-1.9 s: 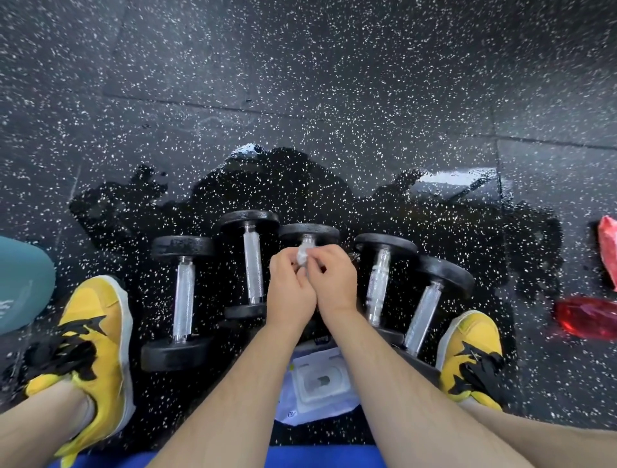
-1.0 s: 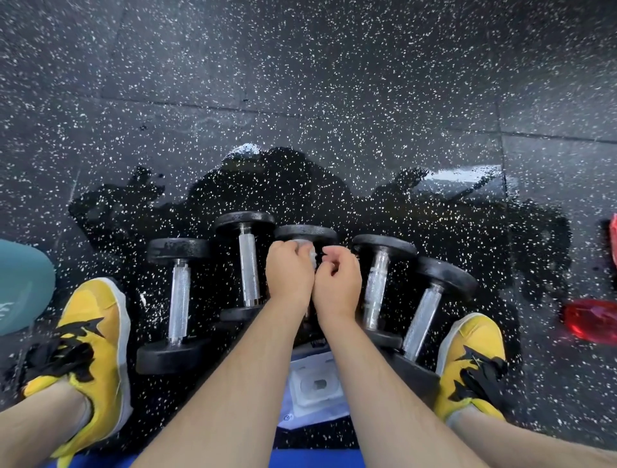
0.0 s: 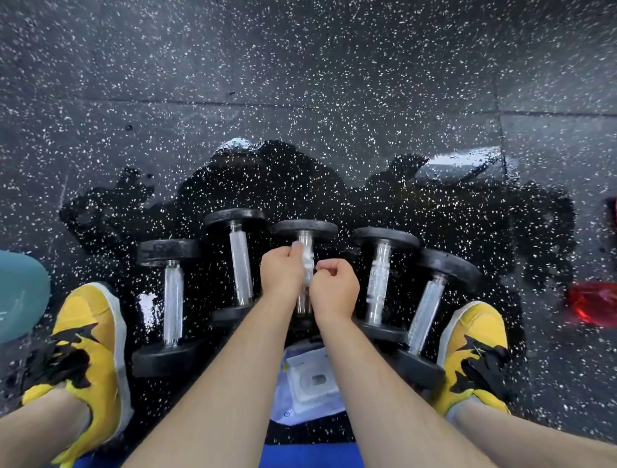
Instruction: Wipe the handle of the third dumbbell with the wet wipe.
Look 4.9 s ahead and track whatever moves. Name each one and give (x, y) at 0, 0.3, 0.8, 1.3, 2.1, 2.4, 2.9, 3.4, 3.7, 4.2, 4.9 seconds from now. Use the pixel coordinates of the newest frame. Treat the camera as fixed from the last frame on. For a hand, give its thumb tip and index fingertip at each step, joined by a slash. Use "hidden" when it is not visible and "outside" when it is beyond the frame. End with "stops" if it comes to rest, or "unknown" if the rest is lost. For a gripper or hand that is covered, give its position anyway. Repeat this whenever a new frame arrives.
white wet wipe: (308, 261) (313, 260) (309, 256) (307, 258) (300, 246) (302, 245) (305, 250) (299, 258) (299, 252) (303, 270) (305, 269)
left hand: (298, 243)/(297, 265) (310, 248)/(308, 261) (303, 246)/(298, 267) (301, 245)/(296, 264) (288, 248)/(297, 267) (290, 255)/(295, 270) (289, 260)/(293, 268) (292, 257)/(289, 278) (292, 248)/(292, 265) (293, 275)/(294, 291) (295, 275)/(291, 286)
right hand: (324, 278)/(317, 265) (325, 276)/(319, 267) (321, 275)/(312, 274) (318, 274)/(316, 281) (310, 243)/(303, 260) (314, 239)/(305, 249) (315, 255)/(303, 259) (305, 254)/(311, 286) (305, 241)/(307, 265) (312, 274)/(305, 295) (313, 271)/(307, 286)

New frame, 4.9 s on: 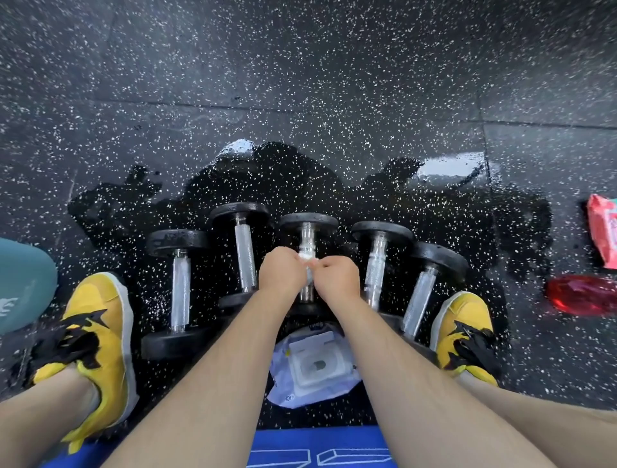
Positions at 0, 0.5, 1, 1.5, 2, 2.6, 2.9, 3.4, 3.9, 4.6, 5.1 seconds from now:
white wet wipe: (308, 259) (308, 250) (308, 262) (310, 245) (311, 271) (305, 257) (300, 261) (293, 269) (294, 270) (312, 246) (318, 270)
left hand: (298, 264)/(295, 272) (295, 246)/(297, 254) (297, 267)/(301, 275) (293, 267)/(298, 260) (285, 265)/(291, 257) (277, 266)/(281, 256) (281, 280)/(281, 259) (285, 281)/(285, 264) (287, 279)/(285, 266) (285, 284)/(287, 268) (285, 285)/(289, 268)
right hand: (314, 261)/(309, 275) (317, 242)/(316, 257) (317, 262)/(316, 255) (319, 247)/(310, 244) (325, 276)/(317, 283) (303, 278)/(300, 282) (300, 273)/(299, 276) (302, 263)/(298, 263) (299, 271)/(299, 273) (319, 247)/(321, 254) (324, 277)/(320, 284)

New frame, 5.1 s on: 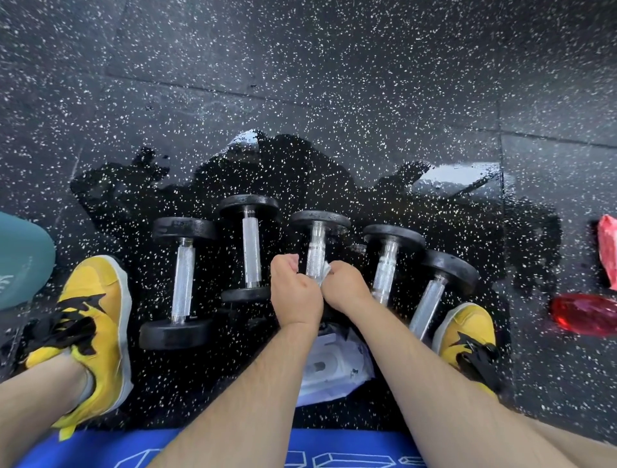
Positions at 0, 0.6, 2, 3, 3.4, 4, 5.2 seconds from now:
white wet wipe: (325, 270) (308, 263) (316, 292) (315, 291) (307, 276) (310, 286) (331, 250)
left hand: (292, 283)/(297, 266) (293, 275)/(297, 260) (293, 299)/(304, 290) (293, 298)/(303, 287) (300, 294)/(304, 277) (301, 297)/(309, 284) (320, 253)/(327, 261)
right hand: (331, 277)/(326, 284) (316, 265)/(319, 265) (326, 292)/(321, 292) (326, 291)/(323, 293) (318, 281)/(311, 281) (326, 286)/(323, 291) (334, 250)/(334, 249)

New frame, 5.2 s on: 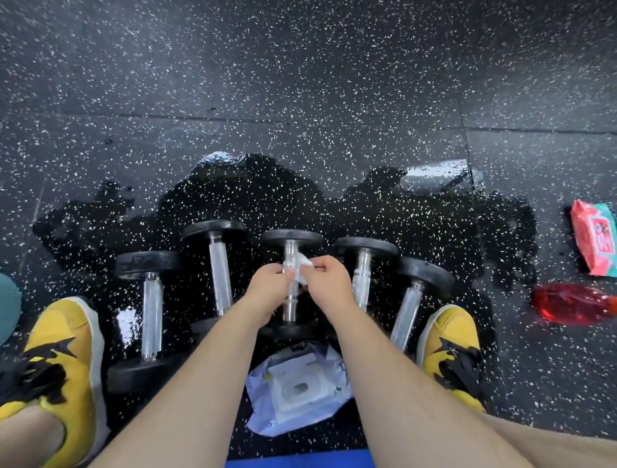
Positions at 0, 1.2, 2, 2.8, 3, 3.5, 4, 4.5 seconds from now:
white wet wipe: (302, 267) (293, 269) (290, 261) (296, 268) (293, 272) (294, 277) (295, 262) (294, 275)
left hand: (291, 271)/(299, 278) (289, 279)/(295, 284) (285, 261)/(293, 263) (288, 266)/(284, 286) (288, 275)/(277, 286) (289, 280)/(284, 296) (289, 281)/(292, 291) (271, 294)/(278, 266)
right hand: (305, 267)/(306, 265) (306, 272)/(301, 277) (296, 269)/(290, 261) (318, 271)/(311, 261) (319, 275)/(312, 262) (309, 270)/(304, 259) (305, 261)/(300, 258) (302, 273)/(301, 286)

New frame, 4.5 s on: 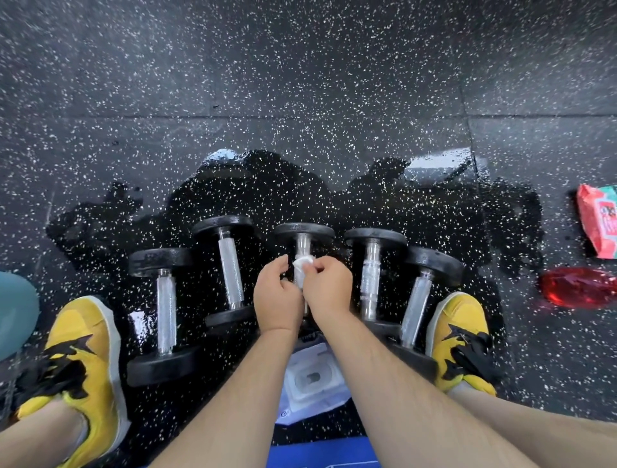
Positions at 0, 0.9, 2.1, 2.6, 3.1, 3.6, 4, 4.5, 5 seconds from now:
white wet wipe: (303, 267) (305, 270) (302, 283) (308, 292) (310, 284) (293, 277) (298, 282) (303, 290) (309, 297)
left hand: (281, 287)/(286, 259) (293, 286)/(304, 266) (272, 276)/(278, 272) (274, 278)/(278, 275) (274, 279)/(279, 274) (270, 278)/(273, 274) stops
right hand: (310, 266)/(309, 278) (311, 266)/(310, 273) (312, 280)/(310, 286) (318, 288)/(316, 290) (316, 278)/(315, 279) (301, 281)/(294, 286) (297, 290)/(293, 292) (312, 303)/(303, 310) (328, 297)/(313, 297)

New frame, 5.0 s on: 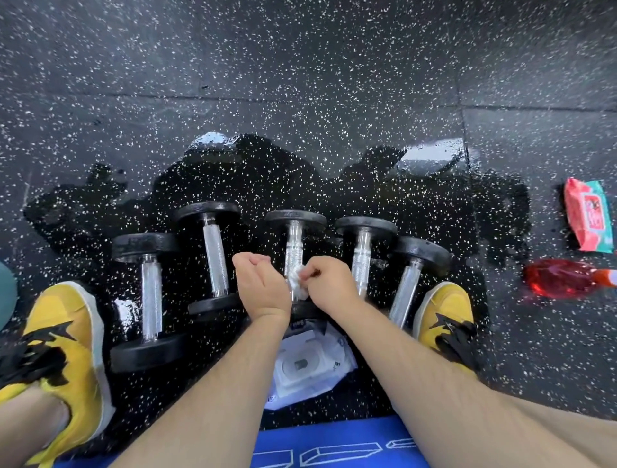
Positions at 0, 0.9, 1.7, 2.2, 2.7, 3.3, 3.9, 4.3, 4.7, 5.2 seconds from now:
white wet wipe: (298, 285) (293, 281) (288, 284) (306, 272) (292, 290) (297, 291) (285, 291) (301, 277) (299, 282) (291, 262)
left hand: (259, 266)/(262, 262) (259, 265)/(264, 262) (291, 249)/(298, 253) (300, 255)/(303, 258) (303, 254)/(283, 252) (299, 257)/(285, 255) (296, 261)/(292, 263) (288, 263)/(299, 257) (278, 262)/(293, 264) (277, 256)/(287, 266)
right hand: (317, 285)/(302, 285) (307, 283)/(297, 282) (295, 281)/(301, 284) (309, 262)/(310, 262) (293, 293)/(300, 291) (303, 293)/(307, 293) (299, 287)/(300, 292) (307, 273)/(315, 281) (306, 280)/(306, 287) (300, 262)/(306, 270)

